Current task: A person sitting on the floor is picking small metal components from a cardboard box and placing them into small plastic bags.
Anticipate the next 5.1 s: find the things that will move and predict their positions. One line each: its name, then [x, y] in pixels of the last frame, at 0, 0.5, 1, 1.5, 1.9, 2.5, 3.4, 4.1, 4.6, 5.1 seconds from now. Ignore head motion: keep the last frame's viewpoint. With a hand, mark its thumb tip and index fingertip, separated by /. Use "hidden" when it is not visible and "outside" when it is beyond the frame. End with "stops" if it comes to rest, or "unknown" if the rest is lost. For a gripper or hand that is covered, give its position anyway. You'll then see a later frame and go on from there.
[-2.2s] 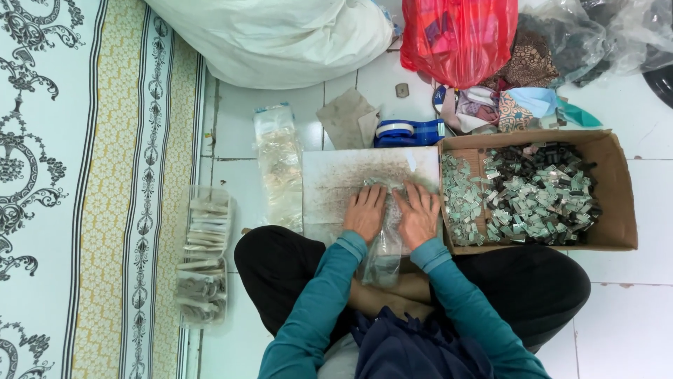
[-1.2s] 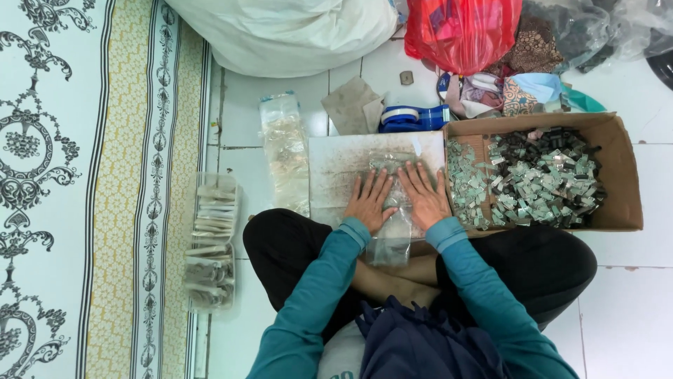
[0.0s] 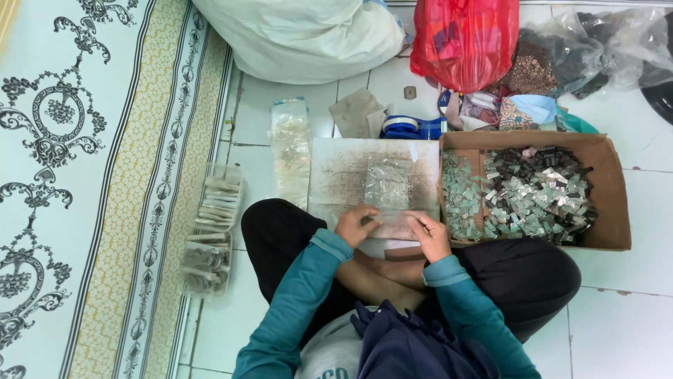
left hand: [383, 219]/[381, 212] [372, 206]/[371, 208] [401, 221]/[392, 199] [398, 210]/[388, 192] [396, 213]/[388, 190] [396, 215]/[388, 193] [403, 232]/[395, 207] [387, 232]/[396, 212] [378, 200]/[375, 197] [377, 194]/[372, 192]
right hand: [405, 218]/[402, 213] [407, 205]/[414, 187] [397, 204]/[401, 197] [397, 204]/[396, 190] [408, 203]/[401, 189] [410, 202]/[406, 184] [407, 206]/[395, 188] [400, 233]/[394, 209] [400, 202]/[405, 201] [401, 196]/[395, 191]

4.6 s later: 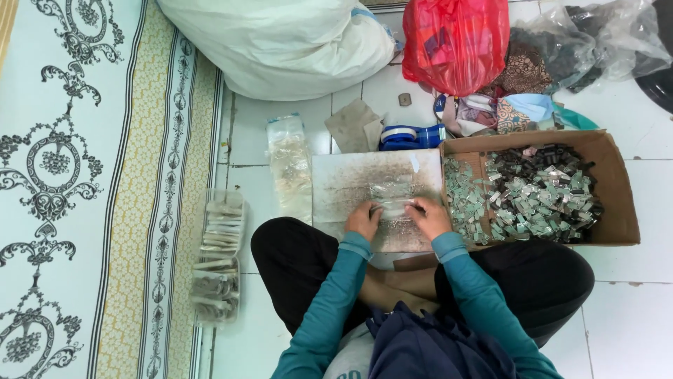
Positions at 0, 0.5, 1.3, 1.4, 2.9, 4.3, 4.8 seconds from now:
left hand: [381, 208]/[377, 204] [379, 202]/[373, 199] [393, 219]/[391, 204] [394, 218]/[391, 203] [390, 213]/[389, 209] [374, 204]/[377, 203] [380, 207]/[381, 205]
right hand: [403, 208]/[408, 206] [404, 203]/[397, 197] [403, 210]/[397, 199] [399, 215]/[394, 202] [399, 217]/[398, 206] [407, 205]/[410, 202] [408, 202]/[407, 196]

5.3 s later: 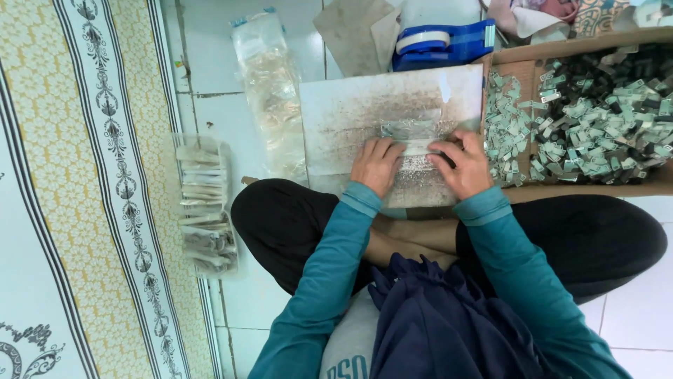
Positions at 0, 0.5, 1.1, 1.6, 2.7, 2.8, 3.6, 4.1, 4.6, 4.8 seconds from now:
strip of clear tape: hidden hidden hidden hidden hidden hidden [476, 37] [510, 20] [508, 13] [528, 6]
left hand: [400, 156]/[402, 147] [390, 142]/[391, 137] [393, 146]/[401, 135] [399, 141]/[400, 133] [387, 144]/[402, 140] [388, 145]/[402, 142] [392, 146]/[403, 143] stops
right hand: [431, 153]/[433, 145] [437, 142]/[442, 138] [425, 145]/[430, 134] [436, 128]/[437, 126] [476, 32]/[476, 27] [471, 35]/[473, 33] [486, 37]/[483, 21] [509, 28]/[515, 12] [511, 25]/[517, 10] [512, 16]/outside

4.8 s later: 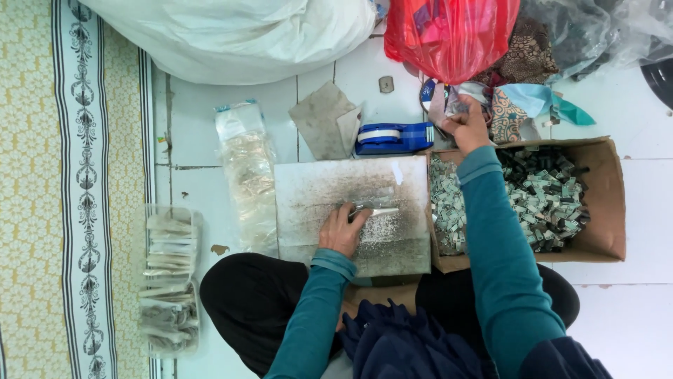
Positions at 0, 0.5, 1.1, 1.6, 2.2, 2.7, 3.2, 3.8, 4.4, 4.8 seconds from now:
small clear plastic bag of metal parts: [377, 211] [370, 210] [371, 210] [369, 217] [194, 231] [157, 229] [181, 223] hidden hidden hidden
grey-beige wiping cloth: [325, 121] [325, 121] [325, 121] [325, 121] [325, 121] [325, 121] [325, 121] [325, 121] [318, 130] [314, 132]
strip of clear tape: [454, 114] [370, 197] [380, 203] hidden hidden hidden hidden hidden hidden hidden
left hand: [358, 216]/[367, 213] [356, 212]/[364, 211] [360, 220]/[364, 215] [362, 217]/[362, 215] [186, 229]/[189, 224] [149, 226]/[151, 225] [174, 225]/[171, 224] [182, 195]/[185, 188] [320, 166]/[325, 155] [303, 158]/[309, 151]
right hand: [444, 120]/[460, 95] [380, 208]/[359, 178] [379, 208]/[377, 158] [372, 221]/[372, 211] [200, 235]/[190, 229] [169, 231]/[165, 235] [211, 236]/[186, 228] [209, 191]/[194, 187] [345, 143]/[339, 136] [322, 121]/[325, 117]

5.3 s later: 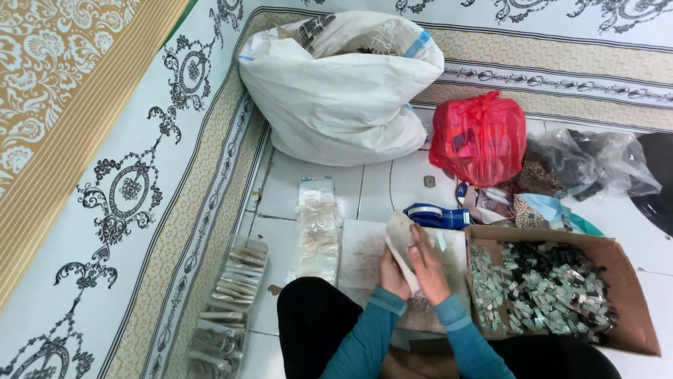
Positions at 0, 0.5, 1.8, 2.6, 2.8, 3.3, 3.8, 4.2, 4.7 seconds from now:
grey-beige wiping cloth: [403, 247] [437, 300] [465, 302] [467, 292] [465, 296] [443, 269] [382, 191] [405, 196] [405, 196]
left hand: [382, 224]/[398, 219] [426, 272]/[426, 259] [440, 261]/[440, 258] [449, 263]/[465, 259] [460, 264]/[449, 259] [402, 219]/[409, 222] [357, 170]/[352, 180] [426, 200]/[424, 188] [449, 290]/[444, 285]
right hand: [410, 245]/[409, 226] [448, 266]/[425, 265] [488, 291]/[445, 268] [437, 240]/[426, 245] [439, 245]/[427, 239] [454, 257]/[421, 245] [503, 300]/[456, 291] [536, 263]/[524, 255] [475, 248]/[476, 247]

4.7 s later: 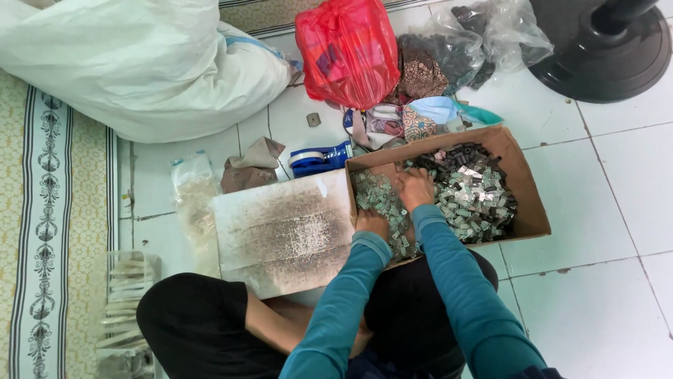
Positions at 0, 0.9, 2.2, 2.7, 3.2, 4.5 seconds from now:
small bunch of metal components: hidden hidden [337, 218] [324, 224] stops
left hand: [380, 229]/[375, 226] [390, 211]/[389, 198] [341, 214]/[340, 197] [401, 213]/[401, 209] [394, 211]/[395, 194] [392, 219]/[400, 208]
right hand: [396, 179]/[398, 177] [396, 189]/[395, 183] [376, 181]/[370, 173] [399, 177]/[394, 166] [409, 188]/[407, 186] [427, 187]/[424, 181]

